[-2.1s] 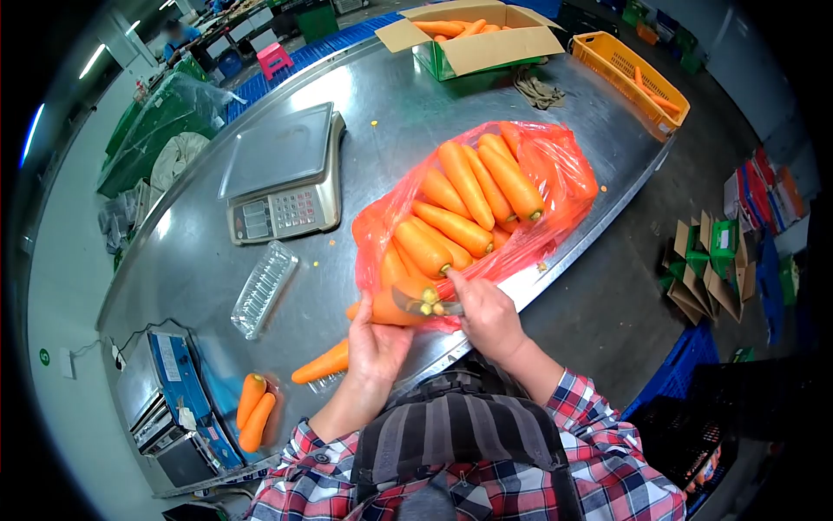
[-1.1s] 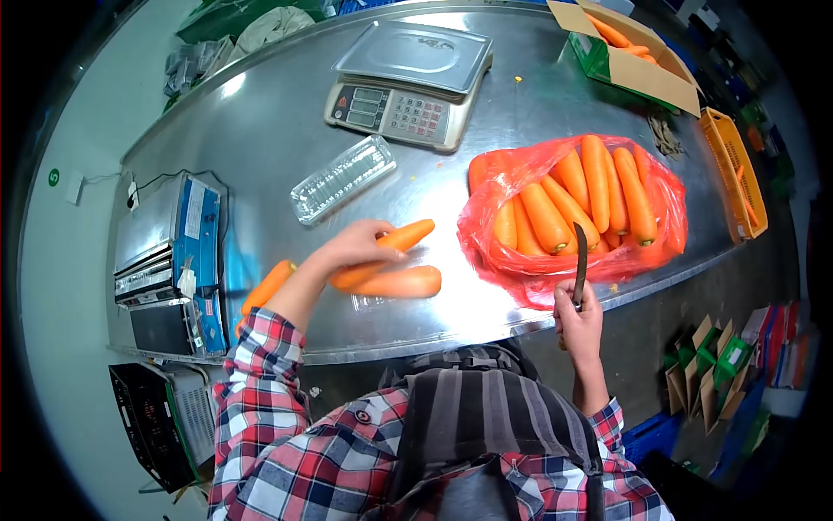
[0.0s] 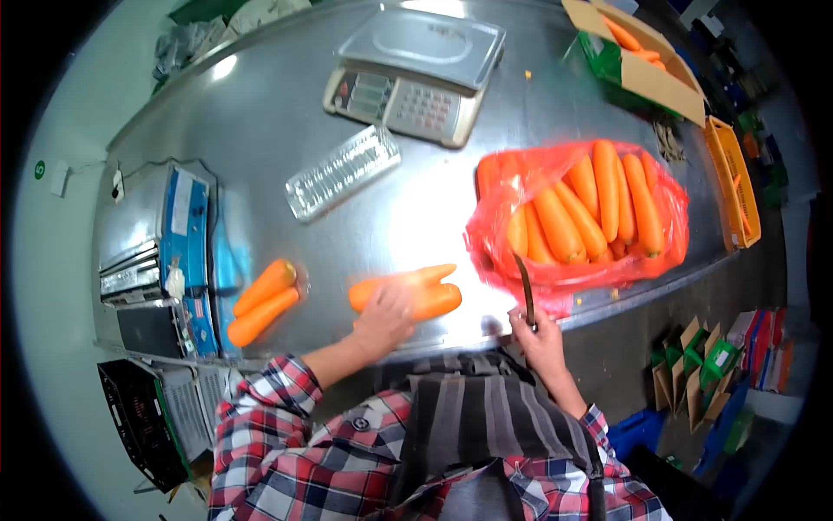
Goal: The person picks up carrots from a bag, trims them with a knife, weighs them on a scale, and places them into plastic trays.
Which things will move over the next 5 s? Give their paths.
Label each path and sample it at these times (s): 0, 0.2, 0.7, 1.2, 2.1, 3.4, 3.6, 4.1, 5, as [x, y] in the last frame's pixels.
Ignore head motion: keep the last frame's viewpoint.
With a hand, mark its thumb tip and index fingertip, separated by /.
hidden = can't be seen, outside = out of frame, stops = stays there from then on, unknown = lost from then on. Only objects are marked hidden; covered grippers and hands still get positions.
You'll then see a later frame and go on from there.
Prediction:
curved knife: [527, 294] [520, 290] [531, 279] [578, 286] [561, 284] [535, 290] [520, 290] [492, 282] [497, 287]
tapered carrot: [401, 281] [407, 280] [423, 294] [423, 294] [423, 294] [423, 268] [386, 230] [310, 210] [316, 206]
thick carrot: [419, 303] [426, 303] [404, 235] [463, 51] [437, 45] [443, 293] [402, 254] [329, 223] [331, 220]
clear plastic tray: [405, 297] [405, 297] [405, 297] [405, 297] [405, 297] [429, 282] [393, 245] [320, 218] [326, 215]
short carrot: [265, 287] [265, 287] [265, 287] [265, 287] [265, 287] [265, 287] [265, 287] [262, 284] [217, 277]
slender carrot: [263, 317] [263, 317] [263, 317] [263, 317] [263, 317] [263, 317] [263, 317] [263, 312] [229, 300]
clear plastic tray: [268, 302] [268, 302] [268, 302] [268, 302] [268, 302] [268, 302] [268, 302] [267, 300] [230, 293]
left hand: [412, 329]/[408, 298] [417, 326]/[412, 297] [386, 240]/[398, 242] [459, 71]/[443, 56] [426, 54]/[407, 43] [426, 318]/[438, 264] [390, 282]/[403, 224] [287, 316]/[262, 263] [286, 219]/[286, 214]
right hand: [514, 319]/[513, 318] [510, 314]/[509, 315] [520, 302]/[518, 301] [564, 304]/[564, 302] [550, 302]/[550, 300] [514, 322]/[511, 317] [500, 319]/[498, 316] [475, 315]/[472, 311] [479, 320]/[477, 317]

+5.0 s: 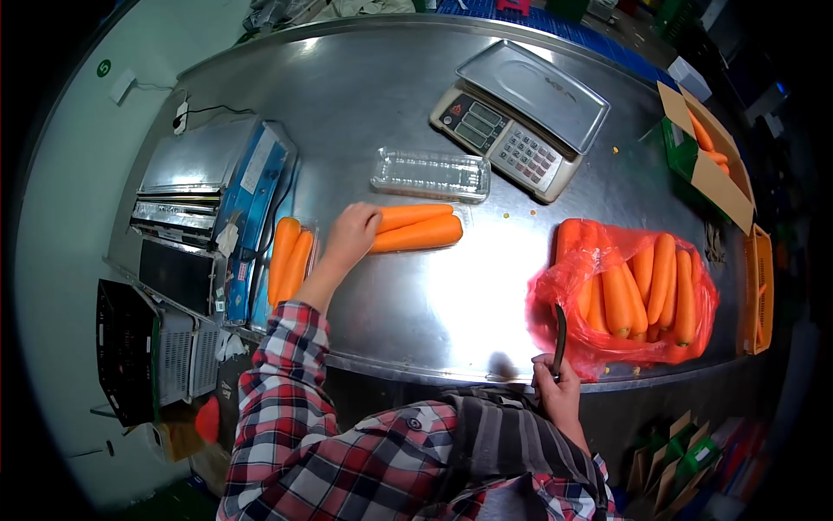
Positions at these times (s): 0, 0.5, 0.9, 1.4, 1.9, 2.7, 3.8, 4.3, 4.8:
curved knife: [560, 341] [547, 341] [546, 341] [575, 357] [572, 353] [554, 337] [541, 344] [560, 349] [553, 351]
tapered carrot: [407, 215] [407, 237] [425, 232] [400, 257] [409, 241] [313, 280] [312, 294] stops
thick carrot: [419, 234] [434, 247] [436, 252] [431, 259] [436, 250] [333, 288] stops
clear plastic tray: [415, 228] [421, 245] [429, 247] [428, 255] [424, 249] [330, 287] [327, 295] stops
clear plastic tray: hidden hidden hidden hidden hidden hidden hidden [426, 181] [432, 328]
left hand: [376, 218]/[376, 213] [386, 282]/[379, 278] [417, 235]/[416, 222] [465, 242]/[474, 224] [435, 177]/[422, 161] [330, 268]/[311, 248] [319, 179]/[321, 171] [417, 194]/[417, 194] [451, 326]/[448, 317]
right hand: [536, 366]/[535, 363] [528, 365]/[525, 362] [527, 367]/[525, 365] [551, 378]/[549, 375] [550, 374]/[547, 372] [537, 364]/[536, 362] [526, 366]/[525, 366] [540, 375]/[538, 373] [539, 370]/[538, 368]

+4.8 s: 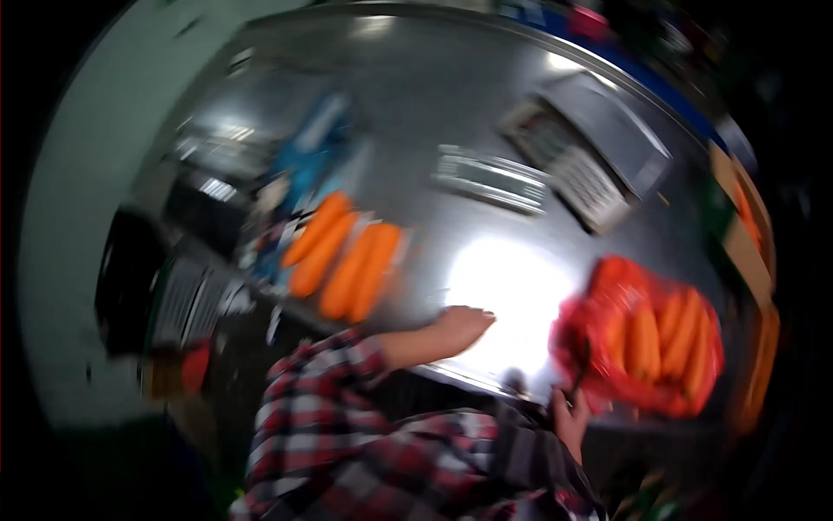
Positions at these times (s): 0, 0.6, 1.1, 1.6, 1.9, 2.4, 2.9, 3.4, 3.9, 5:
curved knife: [574, 378] [616, 430] [653, 421] [660, 414] [661, 402] [656, 404] [661, 418] [649, 407] [665, 429] [646, 450]
thick blunt carrot: [643, 344] [642, 351] [644, 386] [652, 366] [633, 349] [628, 364] [641, 360] [549, 332] [505, 343] [503, 330]
long slender carrot: [682, 332] [682, 332] [682, 332] [682, 332] [682, 332] [682, 332] [682, 332] [682, 332] [682, 332] [685, 370]
clear plastic tray: [462, 331] [550, 367] [550, 367] [550, 367] [550, 367] [550, 367] [550, 367] [531, 354] [515, 344] [486, 329]
left hand: [483, 333]/[481, 324] [634, 347]/[656, 348] [635, 412]/[662, 376] [664, 381]/[664, 352] [651, 331]/[647, 328] [647, 342]/[650, 347] [667, 358]/[663, 330] [575, 348]/[584, 310] [535, 337]/[537, 324] [671, 372]/[695, 364]
right hand: [557, 393]/[555, 391] [597, 433]/[593, 429] [644, 430]/[662, 417] [646, 421]/[655, 412] [649, 418]/[667, 407] [650, 410]/[663, 401] [637, 426]/[659, 403] [627, 416]/[623, 405] [650, 426]/[646, 418] [635, 453]/[635, 443]

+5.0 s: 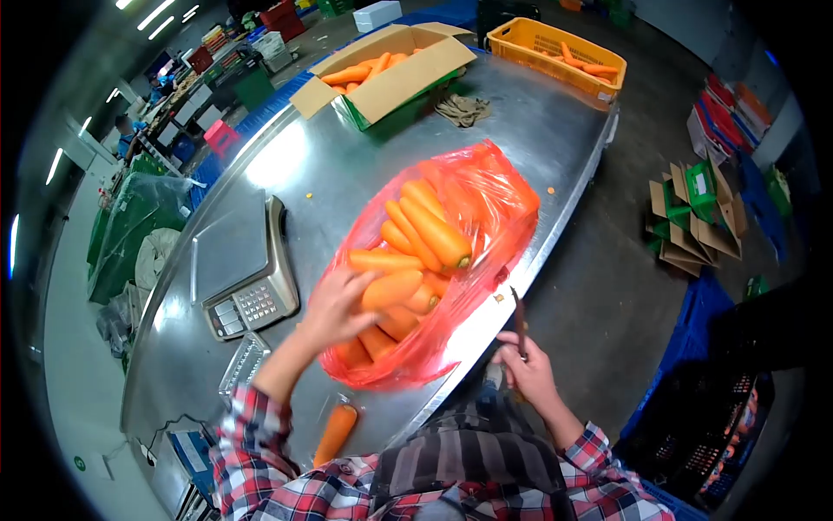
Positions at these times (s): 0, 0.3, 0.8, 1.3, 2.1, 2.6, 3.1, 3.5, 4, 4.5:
curved knife: [519, 323] [442, 348] [433, 333] [359, 368] [450, 349] [424, 349] [409, 323] [393, 315] [411, 317] [386, 353]
long slender carrot: [385, 292] [401, 379] [308, 368] [333, 378] [268, 367] [235, 253] [209, 252] [201, 234] [211, 238] [274, 388]
left hand: [379, 316]/[380, 276] [395, 402]/[388, 362] [311, 389]/[316, 357] [312, 378]/[333, 356] [273, 365]/[269, 355] [243, 255]/[232, 248] [182, 254]/[177, 251] [208, 239]/[200, 236] [215, 246]/[203, 239] [279, 401]/[271, 384]
right hand: [505, 348]/[500, 338] [445, 370]/[436, 345] [428, 360]/[427, 341] [390, 379]/[368, 344] [451, 368]/[444, 356] [420, 363]/[413, 355] [402, 343]/[397, 340] [385, 336]/[381, 330] [400, 340]/[397, 336] [379, 376]/[372, 372]

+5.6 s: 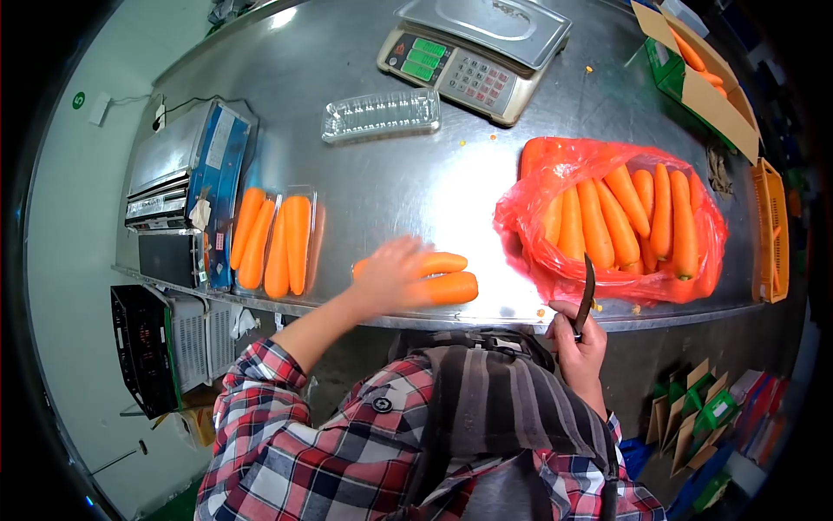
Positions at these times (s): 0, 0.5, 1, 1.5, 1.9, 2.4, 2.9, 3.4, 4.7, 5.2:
curved knife: [586, 297] [575, 296] [572, 303] [569, 309] [614, 307] [658, 304] [651, 280] [624, 292] [685, 294] [681, 335]
thick blunt carrot: [433, 290] [338, 229] [338, 240] stops
long slender carrot: [414, 266] [311, 243] [317, 249] [324, 255] stops
clear plastic tray: [419, 281] [332, 238] [334, 246] stops
large tapered carrot: [682, 224] [682, 224] [682, 224] [682, 224] [679, 231] [610, 255] [586, 276] [540, 213] [428, 240] [420, 238]
clear plastic tray: hidden hidden [380, 111] [421, 209] [478, 263] stops
left hand: [425, 294]/[430, 253] [357, 243]/[326, 215] [373, 134]/[372, 133] [418, 216]/[417, 207] [541, 273]/[546, 262] [644, 270]/[632, 240] [607, 319]/[605, 265] [562, 199]/[570, 197] [436, 257]/[424, 229] [654, 226]/[668, 214]
right hand: [557, 319]/[553, 306] [553, 315]/[548, 305] [553, 312]/[553, 301] [559, 321]/[564, 303] [679, 274]/[704, 271] [669, 308]/[631, 306] [650, 299]/[654, 276] [616, 291]/[625, 266] [670, 301]/[666, 293] [670, 335]/[666, 326]

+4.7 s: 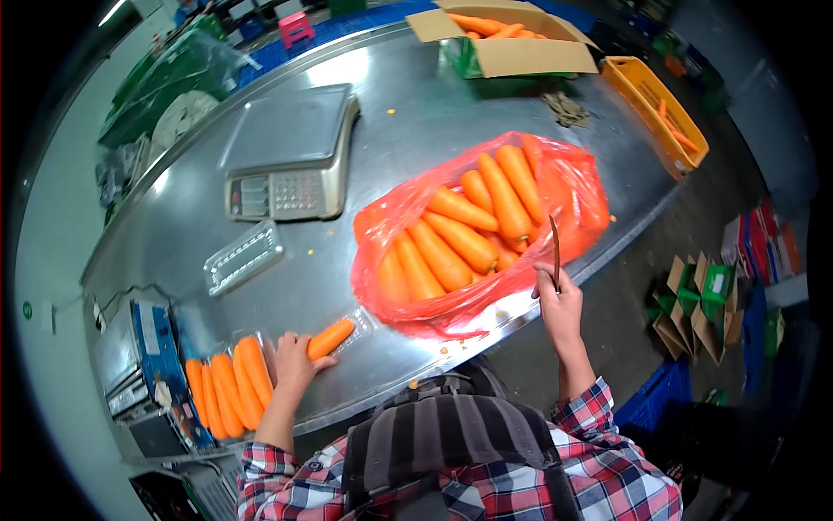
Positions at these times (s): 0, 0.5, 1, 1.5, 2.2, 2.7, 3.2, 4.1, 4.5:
curved knife: [556, 254] [585, 287] [587, 296] [500, 298] [502, 276] [447, 291] [546, 251] [548, 260] [542, 260]
long thick carrot: [504, 198] [504, 198] [494, 206] [455, 296] [400, 278] [389, 291] [344, 303] [286, 149] [281, 146]
left hand: [329, 355]/[310, 338] [485, 220]/[493, 199] [499, 230]/[518, 214] [463, 320]/[459, 267] [370, 271]/[381, 249] [354, 281]/[372, 270] [315, 273]/[349, 268] [245, 124]/[242, 118] [282, 139]/[272, 132]
right hand: [542, 272]/[536, 267] [571, 296]/[563, 290] [573, 308]/[568, 301] [512, 311]/[508, 279] [502, 298]/[502, 278] [475, 303]/[463, 275] [533, 271]/[527, 264] [533, 276]/[527, 270] [527, 275]/[521, 269]

